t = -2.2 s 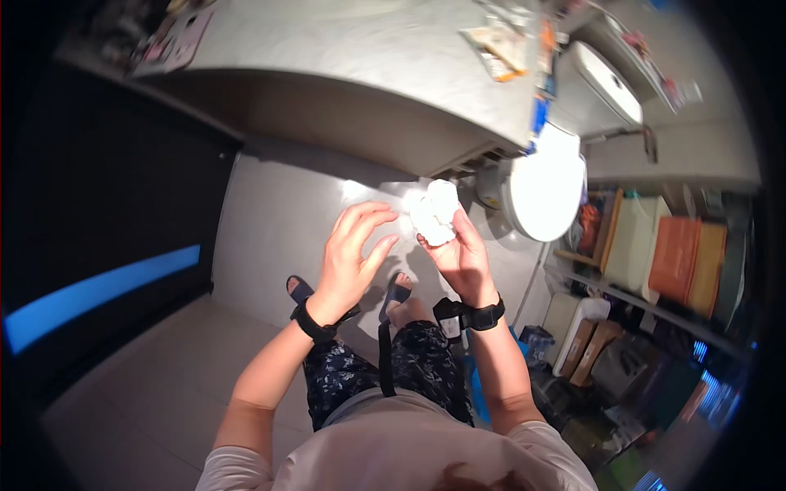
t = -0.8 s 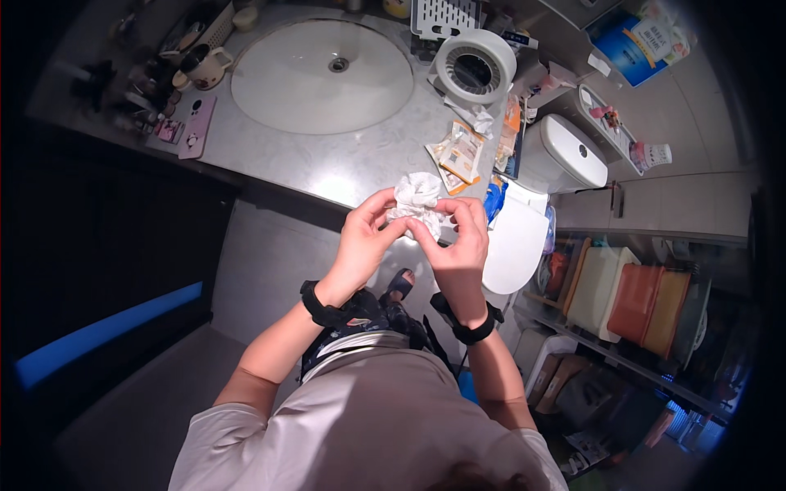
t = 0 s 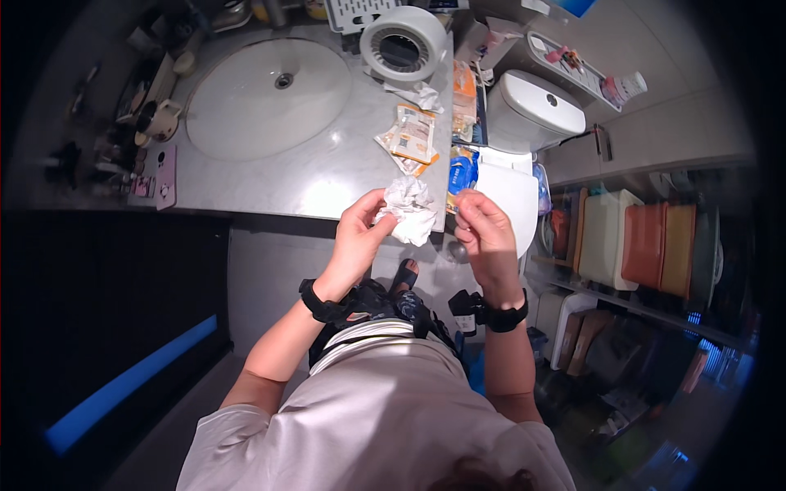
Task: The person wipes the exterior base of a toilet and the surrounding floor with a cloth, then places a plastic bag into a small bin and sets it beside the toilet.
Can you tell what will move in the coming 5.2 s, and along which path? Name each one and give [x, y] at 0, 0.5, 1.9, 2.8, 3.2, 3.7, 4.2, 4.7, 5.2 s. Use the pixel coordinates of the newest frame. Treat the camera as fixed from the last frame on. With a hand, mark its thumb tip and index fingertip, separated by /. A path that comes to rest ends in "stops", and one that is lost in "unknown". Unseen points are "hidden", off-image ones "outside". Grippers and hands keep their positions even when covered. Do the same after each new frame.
crumpled white wipe: [408, 209] [453, 223] [587, 186] [566, 198] [549, 202] [561, 209] [549, 198] [553, 199] [547, 196]
left hand: [398, 217]/[403, 194] [441, 225]/[452, 207] [588, 194]/[581, 181] [561, 197]/[557, 192] [541, 193]/[539, 189] [557, 198]/[559, 209] [549, 204]/[548, 203] [557, 208]/[554, 198] [541, 193]/[538, 190]
right hand: [467, 203]/[459, 203] [473, 218]/[478, 209] [608, 214]/[611, 199] [593, 206]/[589, 203] [591, 199]/[586, 197] [573, 207]/[570, 210] [572, 206]/[570, 207] [563, 210]/[563, 207] [563, 209]/[565, 209]

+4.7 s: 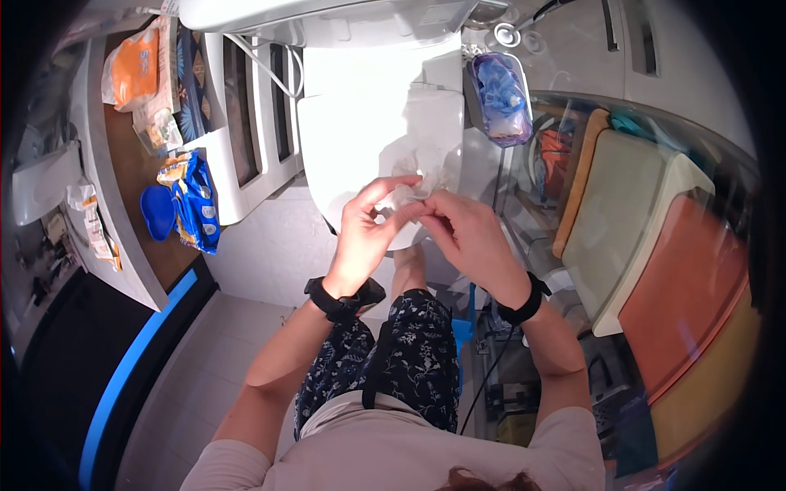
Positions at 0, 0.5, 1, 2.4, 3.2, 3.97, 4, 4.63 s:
crumpled white wipe: [408, 187] [390, 181] [297, 170] [336, 222] [343, 227] [347, 211] [348, 213] [335, 228]
left hand: [420, 210]/[419, 182] [357, 184]/[361, 171] [269, 177]/[285, 157] [302, 230]/[304, 212] [307, 237]/[310, 232] [325, 216]/[328, 215] [326, 217]/[328, 217] [311, 247]/[310, 250]
right hand: [433, 218]/[437, 209] [456, 204]/[463, 201] [492, 202]/[494, 200] [437, 192]/[437, 183] [431, 193]/[431, 190] [514, 135]/[513, 138] [524, 130]/[523, 132] [527, 133]/[522, 126]

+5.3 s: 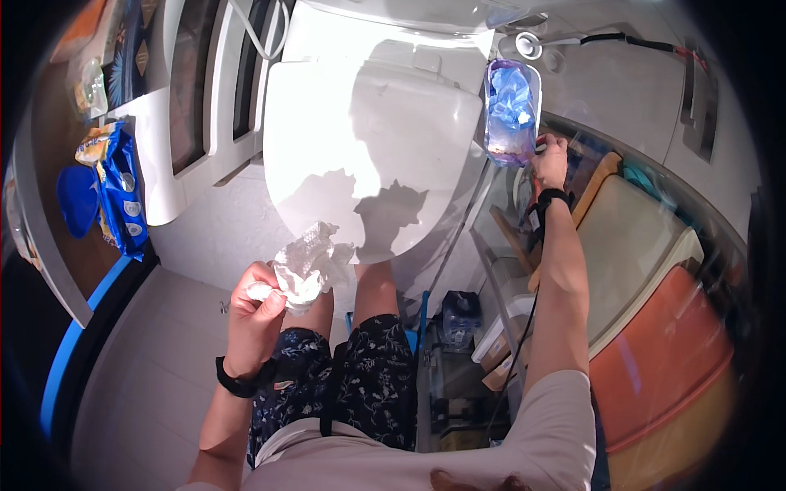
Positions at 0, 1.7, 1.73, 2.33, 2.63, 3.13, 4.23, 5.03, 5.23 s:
crumpled white wipe: [307, 265] [314, 259] [317, 259] [322, 252] [339, 254] [398, 252] [434, 248] [483, 153] [495, 186]
small white bin with purple liner: [512, 112] [512, 112] [512, 112] [512, 112] [512, 112] [512, 112] [512, 112] [494, 98] [517, 130]
left hand: [280, 295]/[275, 289] [291, 283]/[287, 282] [292, 283]/[289, 281] [294, 280]/[288, 274] [310, 276]/[304, 270] [382, 253]/[387, 243] [409, 309]/[444, 262] [402, 327]/[406, 305] [399, 329]/[403, 308]
right hand: [531, 149]/[539, 139] [544, 171]/[536, 142] [541, 171]/[534, 139] [431, 215]/[417, 183] [531, 183]/[545, 161] [401, 262]/[401, 233] [439, 265]/[453, 248] [507, 145]/[499, 149] [512, 181]/[510, 185]

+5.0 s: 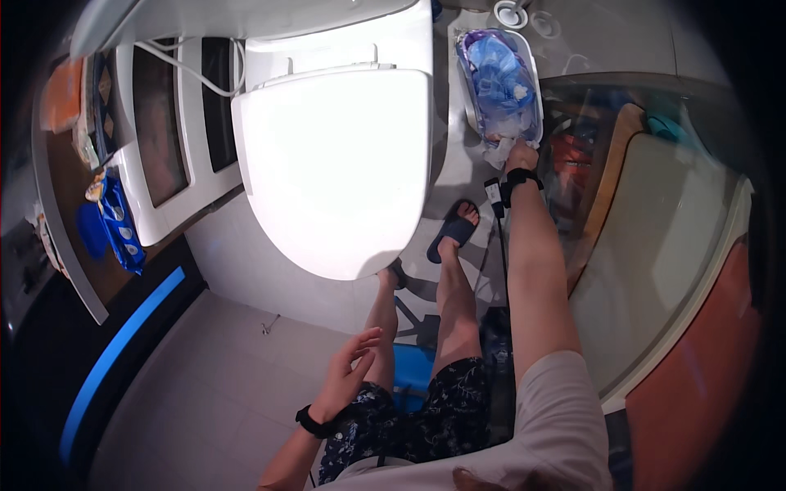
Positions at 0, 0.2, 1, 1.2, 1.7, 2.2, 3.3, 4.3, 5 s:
crumpled white wipe: [501, 152] [518, 187] [462, 282] [362, 216] [179, 220] [267, 102] [338, 265] [369, 220] [386, 139]
small white bin with purple liner: [499, 86] [526, 115] [279, 243] [249, 224] [227, 259] [240, 248] [212, 267] [238, 261] [245, 235]
left hand: [378, 354]/[386, 330] [369, 356]/[376, 332] [200, 324]/[186, 274] [178, 291]/[183, 265] [167, 265]/[152, 254] [150, 235]/[152, 241] [317, 346]/[280, 313] [139, 311]/[116, 289] [156, 215]/[167, 216]
right hand: [525, 138]/[519, 144] [535, 178]/[536, 184] [446, 250]/[466, 238] [322, 187]/[366, 182] [189, 238]/[169, 186] [259, 136]/[284, 90] [308, 287]/[343, 254] [320, 235]/[315, 163] [342, 96]/[331, 119]

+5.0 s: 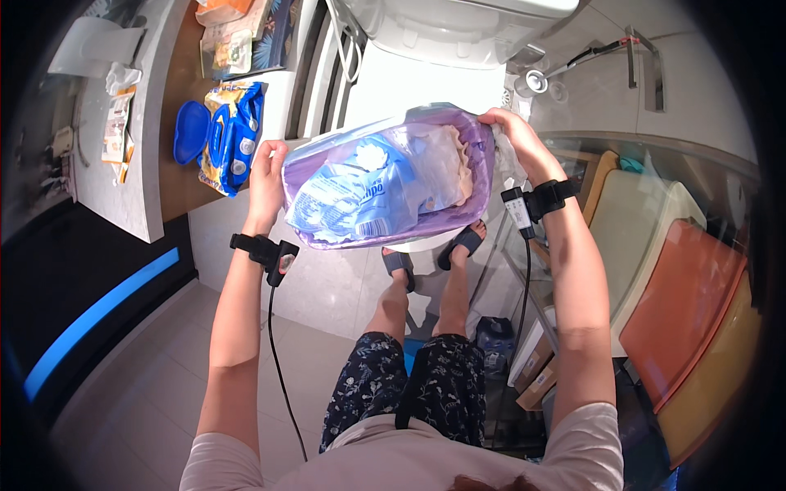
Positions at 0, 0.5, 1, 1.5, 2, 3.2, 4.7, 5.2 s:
crumpled white wipe: [504, 141] [521, 157] [530, 166] [533, 99] [487, 135] [455, 54] [457, 57] [464, 87]
small white bin with purple liner: [386, 178] [386, 192] [363, 195] [406, 170] stops
left hand: [282, 144]/[287, 150] [310, 181]/[319, 175] [345, 273]/[336, 250] [419, 264]/[417, 230] [410, 273]/[409, 243] [399, 286]/[400, 257] [407, 277]/[403, 257] [402, 283]/[400, 253]
right hand: [488, 114]/[472, 123] [474, 141]/[457, 144] [525, 166]/[532, 154] [523, 104]/[524, 101] [494, 133]/[492, 128] [452, 64]/[447, 57] [466, 62]/[465, 55] [464, 88]/[459, 78]

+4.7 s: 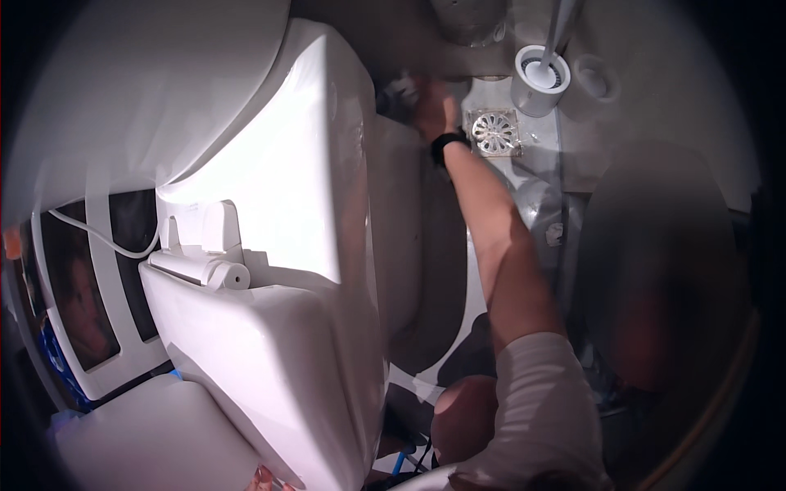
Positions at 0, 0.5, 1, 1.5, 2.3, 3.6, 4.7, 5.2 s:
crumpled white wipe: [403, 90] [432, 140] [462, 202] [487, 263] [468, 232] [551, 140] [580, 227] [569, 291]
left hand: outside/[291, 484] outside/[285, 479] outside/[286, 475] outside/[283, 470] outside/[289, 470] [283, 473]/[260, 471] [300, 480]/[273, 464] [298, 485]/[269, 466]
right hand: [422, 92]/[417, 81] [439, 139]/[426, 124] [534, 161]/[526, 142] [485, 282]/[475, 272] [499, 239]/[485, 219] [548, 165]/[539, 143] [565, 257]/[566, 250] [561, 293]/[562, 291]

